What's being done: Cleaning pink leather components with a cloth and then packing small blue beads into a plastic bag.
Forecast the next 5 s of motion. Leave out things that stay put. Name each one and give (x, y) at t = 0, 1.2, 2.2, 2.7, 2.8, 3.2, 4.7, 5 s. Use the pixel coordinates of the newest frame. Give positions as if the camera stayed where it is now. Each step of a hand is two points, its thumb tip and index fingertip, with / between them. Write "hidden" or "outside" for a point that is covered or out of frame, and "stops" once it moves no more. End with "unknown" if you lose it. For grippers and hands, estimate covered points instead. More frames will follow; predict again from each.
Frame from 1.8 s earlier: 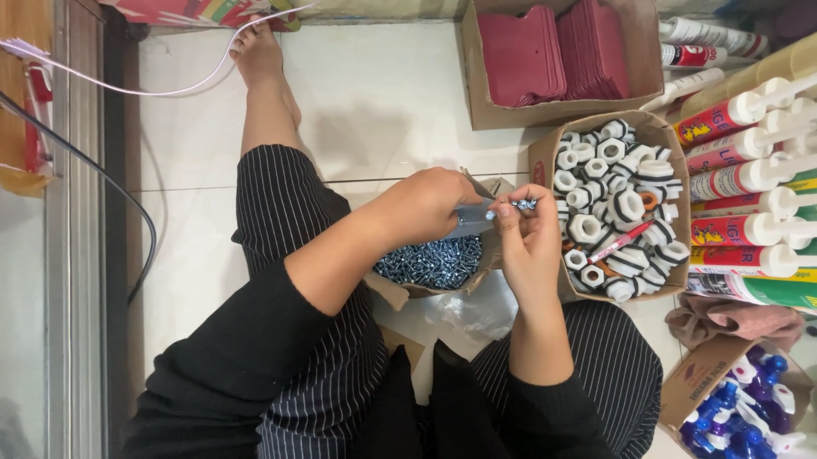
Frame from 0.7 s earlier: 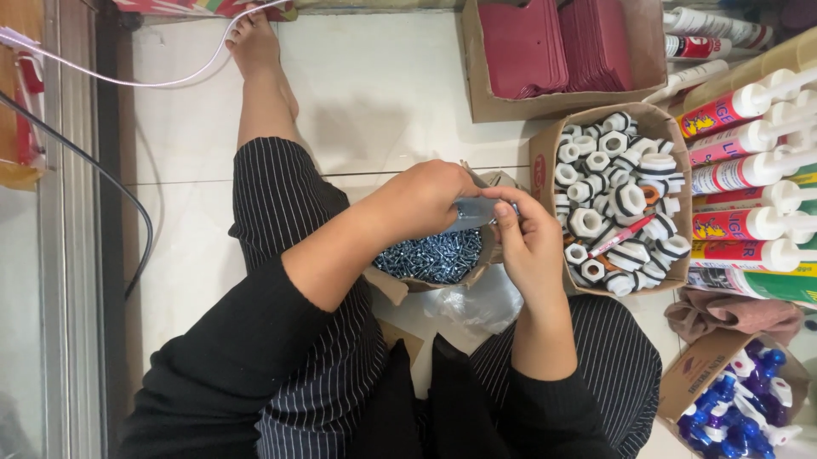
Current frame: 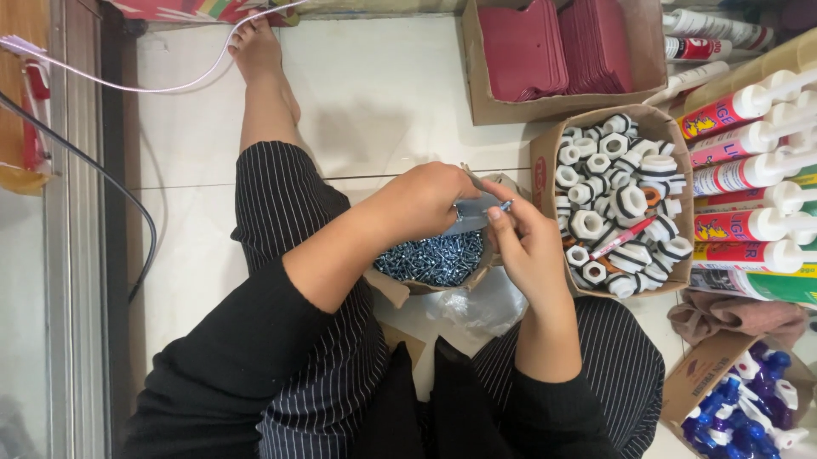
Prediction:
small clear plastic bag: (472, 214) (473, 209) (472, 205) (486, 227) (475, 223) (483, 230) (479, 228) (477, 225)
handful of small blue screws: hidden hidden (419, 243) (545, 219) (547, 218) hidden (505, 217) hidden
left hand: (448, 206)/(474, 199) (451, 204)/(473, 192) (441, 201)/(465, 185) (472, 213)/(498, 198) (458, 204)/(486, 191) (457, 214)/(485, 210) (456, 216)/(477, 203) (456, 215)/(474, 203)
right hand: (495, 211)/(485, 187) (414, 275)/(443, 243) (426, 241)/(414, 223) (543, 227)/(545, 206) (542, 225)/(545, 203) (510, 212)/(500, 210) (501, 214)/(499, 197) (491, 222)/(486, 195)

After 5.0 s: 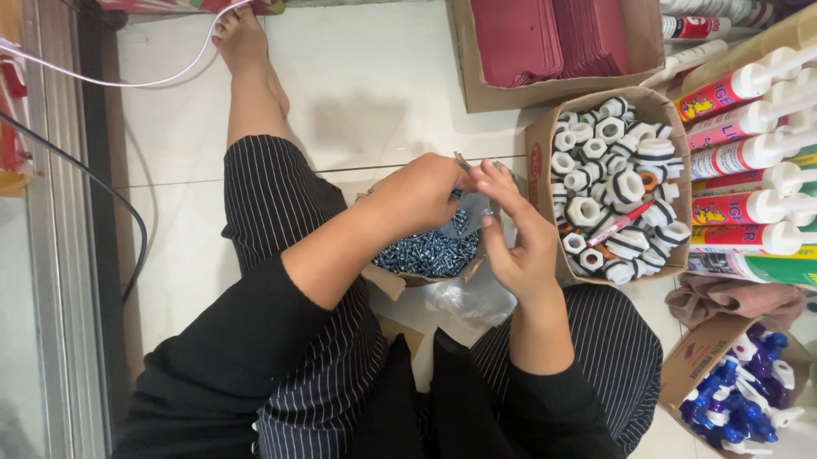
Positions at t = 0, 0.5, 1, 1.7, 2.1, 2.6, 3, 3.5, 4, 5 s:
handful of small blue screws: hidden hidden hidden hidden (461, 236) (500, 209) (495, 203) (501, 197) (497, 206) hidden
right hand: (483, 209)/(477, 181) (487, 252)/(459, 229) (411, 262)/(414, 231) (408, 240)/(404, 236) (471, 227)/(463, 217) (488, 216)/(490, 194) (491, 205)/(493, 192) (502, 201)/(490, 185) (511, 196)/(506, 164) (486, 198)/(477, 178)

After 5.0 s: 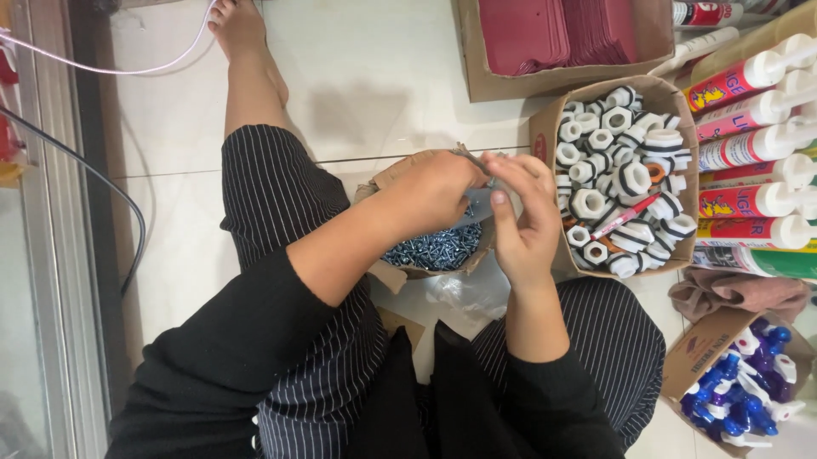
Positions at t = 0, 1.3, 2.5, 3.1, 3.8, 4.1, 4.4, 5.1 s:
small clear plastic bag: (477, 205) (460, 192) (461, 206) (476, 213) stops
left hand: (464, 198)/(477, 192) (437, 180)/(456, 176) (467, 193)/(470, 177) (464, 202)/(477, 186) (460, 199)/(475, 185) stops
right hand: (495, 186)/(486, 165) (402, 233)/(400, 240) (513, 193)/(501, 184) (505, 194)/(497, 187) (502, 193)/(504, 192) (499, 196)/(499, 192) (510, 205)/(494, 184) (503, 208)/(487, 184)

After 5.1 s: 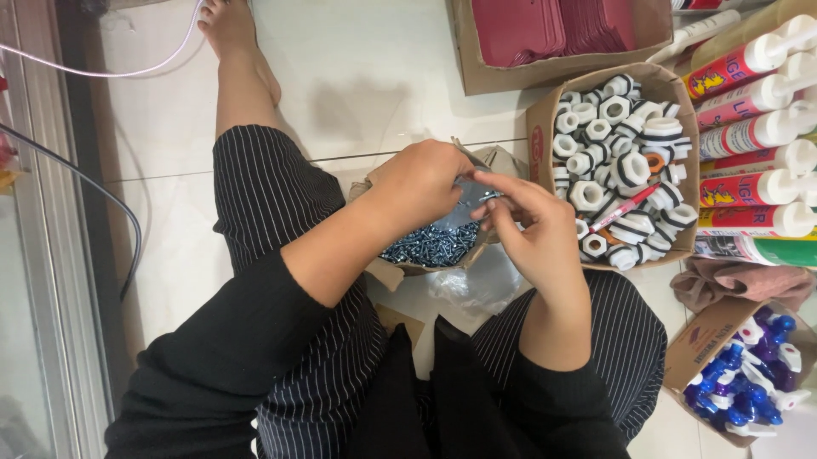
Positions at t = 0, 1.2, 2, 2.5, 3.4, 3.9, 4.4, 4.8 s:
small clear plastic bag: (468, 201) (476, 197) (485, 193) (469, 192) (470, 201) stops
handful of small blue screws: hidden hidden hidden (424, 233) (500, 184) (504, 186) hidden hidden
left hand: (452, 189)/(465, 177) (459, 182)/(477, 183) (461, 183)/(482, 189) (449, 175)/(461, 174) (451, 183)/(467, 181) (450, 184)/(466, 181) (448, 178)/(456, 181) (450, 183)/(456, 180)
right hand: (496, 201)/(479, 176) (380, 247)/(379, 243) (384, 223)/(383, 227) (419, 245)/(415, 247) (501, 189)/(481, 179) (501, 191)/(480, 176) (498, 188)/(475, 166) (504, 180)/(490, 148)

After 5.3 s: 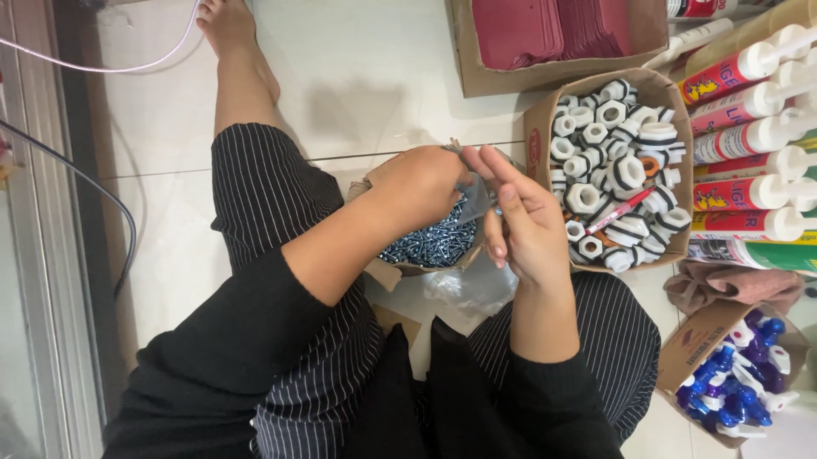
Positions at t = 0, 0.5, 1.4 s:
left hand: (454, 192)/(457, 185) (456, 195)/(461, 187) (439, 181)/(453, 179)
right hand: (510, 182)/(491, 147) (499, 184)/(494, 148) (391, 247)/(391, 226)

